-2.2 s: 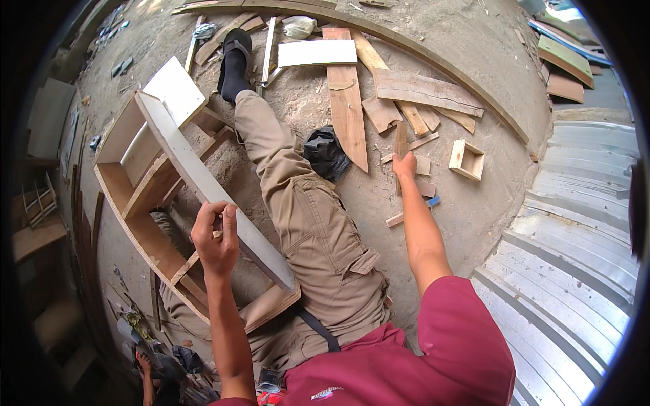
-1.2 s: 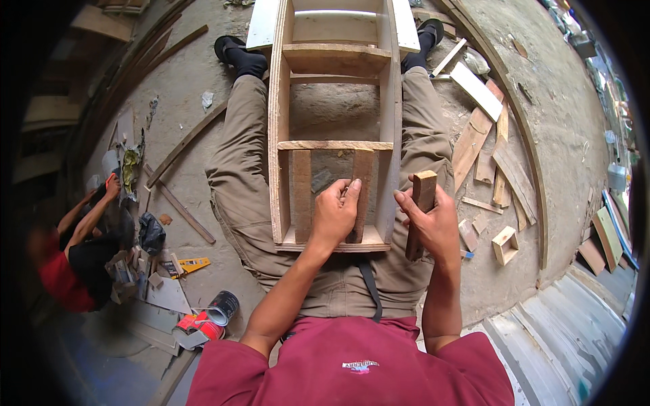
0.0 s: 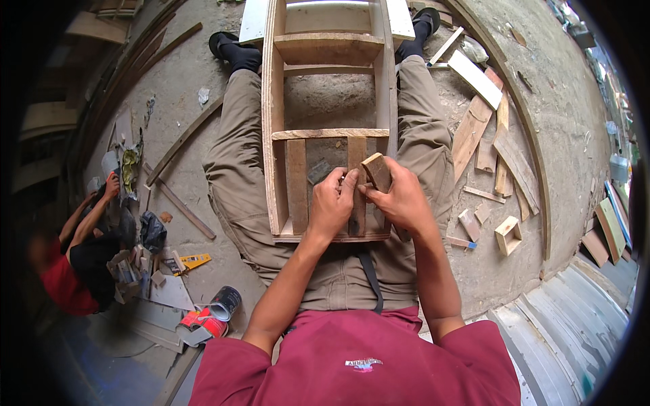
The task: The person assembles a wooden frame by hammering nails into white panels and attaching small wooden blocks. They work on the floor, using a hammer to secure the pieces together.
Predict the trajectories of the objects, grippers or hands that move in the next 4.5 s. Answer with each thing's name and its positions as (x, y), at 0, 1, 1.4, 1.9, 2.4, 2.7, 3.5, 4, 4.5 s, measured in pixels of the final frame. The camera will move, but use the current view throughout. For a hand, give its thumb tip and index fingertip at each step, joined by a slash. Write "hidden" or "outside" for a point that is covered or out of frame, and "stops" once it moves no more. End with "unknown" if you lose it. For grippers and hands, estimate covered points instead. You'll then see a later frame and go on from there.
short brown wooden block: (383, 188) (378, 203) (367, 108) (330, 87) (333, 89) (331, 87) (300, 88) stops
right hand: (363, 187)/(372, 167) (358, 200)/(374, 181) (348, 55)/(354, 66) (307, 45)/(315, 59) (314, 51)/(324, 64) (312, 46)/(319, 58) (288, 48)/(292, 62) stops

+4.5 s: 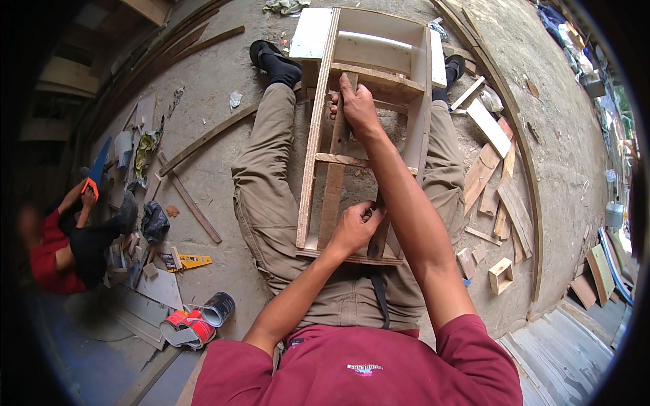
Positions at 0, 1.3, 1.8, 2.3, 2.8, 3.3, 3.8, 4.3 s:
short brown wooden block: (342, 116) (344, 115) (422, 155) (411, 205) (405, 209) (401, 226) (409, 230) (440, 202)
left hand: (382, 208)/(377, 214) (384, 207)/(376, 213) (383, 200)/(376, 204) (387, 171)/(380, 189) (388, 170)/(387, 182) (389, 172)/(388, 182) (387, 169)/(388, 182) (377, 221)/(369, 207)
right hand: (342, 75)/(339, 89) (346, 75)/(342, 88) (394, 125)/(404, 125) (394, 185)/(403, 179) (390, 186)/(397, 180) (379, 209)/(394, 197) (388, 213)/(403, 201) (471, 187)/(460, 171)

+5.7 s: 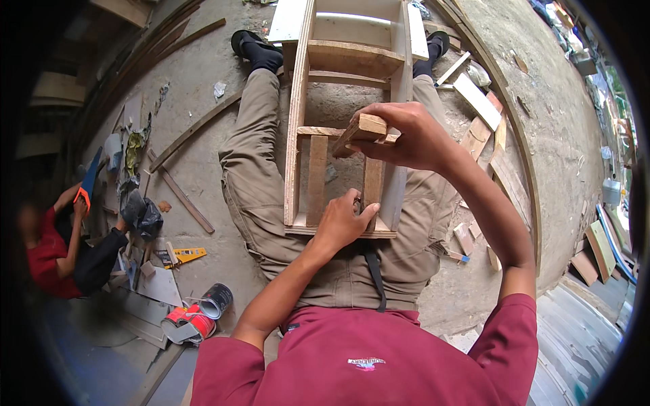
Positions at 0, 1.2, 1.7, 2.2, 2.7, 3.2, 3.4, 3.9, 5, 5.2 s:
short brown wooden block: (359, 135) (358, 149) (358, 148) (358, 150) (433, 165) (362, 226) (360, 228) (359, 229) (292, 243) (291, 243)
left hand: (377, 206)/(358, 203) (379, 205)/(359, 202) (378, 205)/(360, 203) (378, 205)/(360, 205) (354, 161)/(356, 169) (383, 169)/(354, 167) (381, 171)/(356, 167) (381, 171)/(357, 164) (291, 233)/(298, 207) (291, 234)/(298, 208)
right hand: (360, 153)/(358, 129) (373, 142)/(366, 137) (368, 142)/(362, 138) (379, 147)/(375, 140) (458, 181)/(439, 164) (384, 248)/(364, 229) (388, 249)/(374, 233) (387, 248)/(371, 230) (304, 280)/(314, 226) (372, 213)/(382, 191)

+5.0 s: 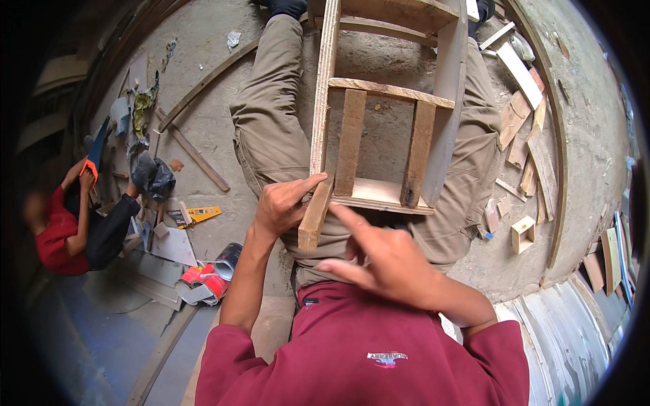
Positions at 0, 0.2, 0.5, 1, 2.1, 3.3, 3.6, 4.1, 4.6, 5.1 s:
short brown wooden block: (316, 212) (314, 212) (319, 214) (333, 212) (349, 117) (475, 222) (445, 225) (430, 229) stops
left hand: (315, 200)/(324, 172) (314, 200)/(324, 172) (314, 200)/(324, 172) (299, 184)/(303, 162) (314, 158)/(316, 149) (408, 160)/(392, 147) (417, 141)/(402, 144) (427, 145)/(408, 147) stops
right hand: (330, 264)/(345, 200) (413, 189)/(425, 163) (386, 202)/(389, 161) (347, 239)/(333, 199) (350, 136)/(337, 92) (473, 246)/(488, 219) (450, 255)/(448, 234) (429, 264)/(427, 240) stops

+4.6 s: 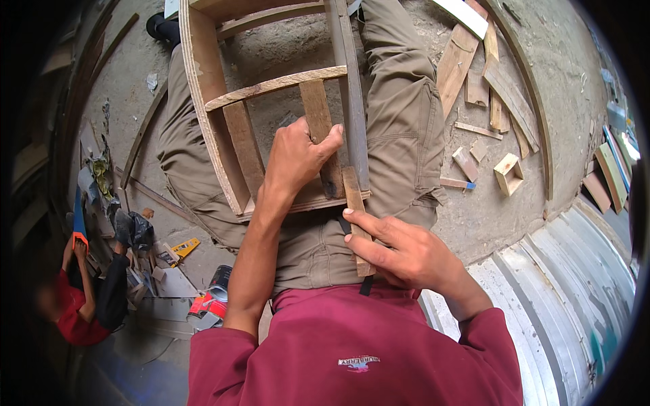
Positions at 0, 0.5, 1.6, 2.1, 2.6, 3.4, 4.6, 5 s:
short brown wooden block: (357, 221) (357, 221) (290, 92) (288, 114) (289, 118) (292, 115) (377, 89) (361, 77)
left hand: (338, 127)/(322, 134) (341, 128)/(325, 131) (347, 141)/(327, 139) (348, 140)/(327, 135) (347, 139)/(325, 128) (345, 141)/(323, 123) (354, 147)/(335, 133) (355, 147)/(335, 134)
right hand: (369, 257)/(351, 239) (371, 257)/(350, 235) (283, 126)/(269, 90) (279, 134)/(263, 108) (290, 140)/(276, 116) (284, 143)/(277, 117) (379, 59)/(406, 39) (326, 85)/(366, 47)

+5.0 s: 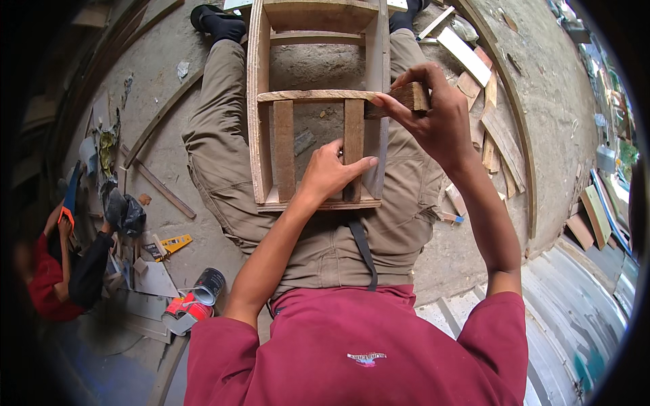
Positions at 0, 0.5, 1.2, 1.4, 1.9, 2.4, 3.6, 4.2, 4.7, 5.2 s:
short brown wooden block: (400, 100) (391, 100) (259, 102) (258, 94) (256, 90) (258, 95) (256, 104) (257, 100) (253, 101) (244, 94)
wooden strut with a dark knot: (353, 149) (355, 148) (350, 164) (351, 156) (347, 161) stops
left hand: (374, 162)/(354, 151) (372, 159)/(353, 149) (375, 156)/(361, 143) (374, 158)/(355, 152) (344, 169)/(333, 159) (256, 126)/(248, 115) (277, 113)/(264, 116) (273, 122)/(257, 111) (271, 123)/(256, 113) (272, 117)/(258, 105)
right hand: (375, 101)/(407, 79) (365, 101)/(394, 78) (222, 108)/(259, 67) (219, 103)/(262, 61) (230, 112)/(255, 62) (253, 107)/(255, 67) (306, 4)/(284, 35) (283, 13)/(262, 49) (269, 10)/(245, 39) outside/(338, 11)

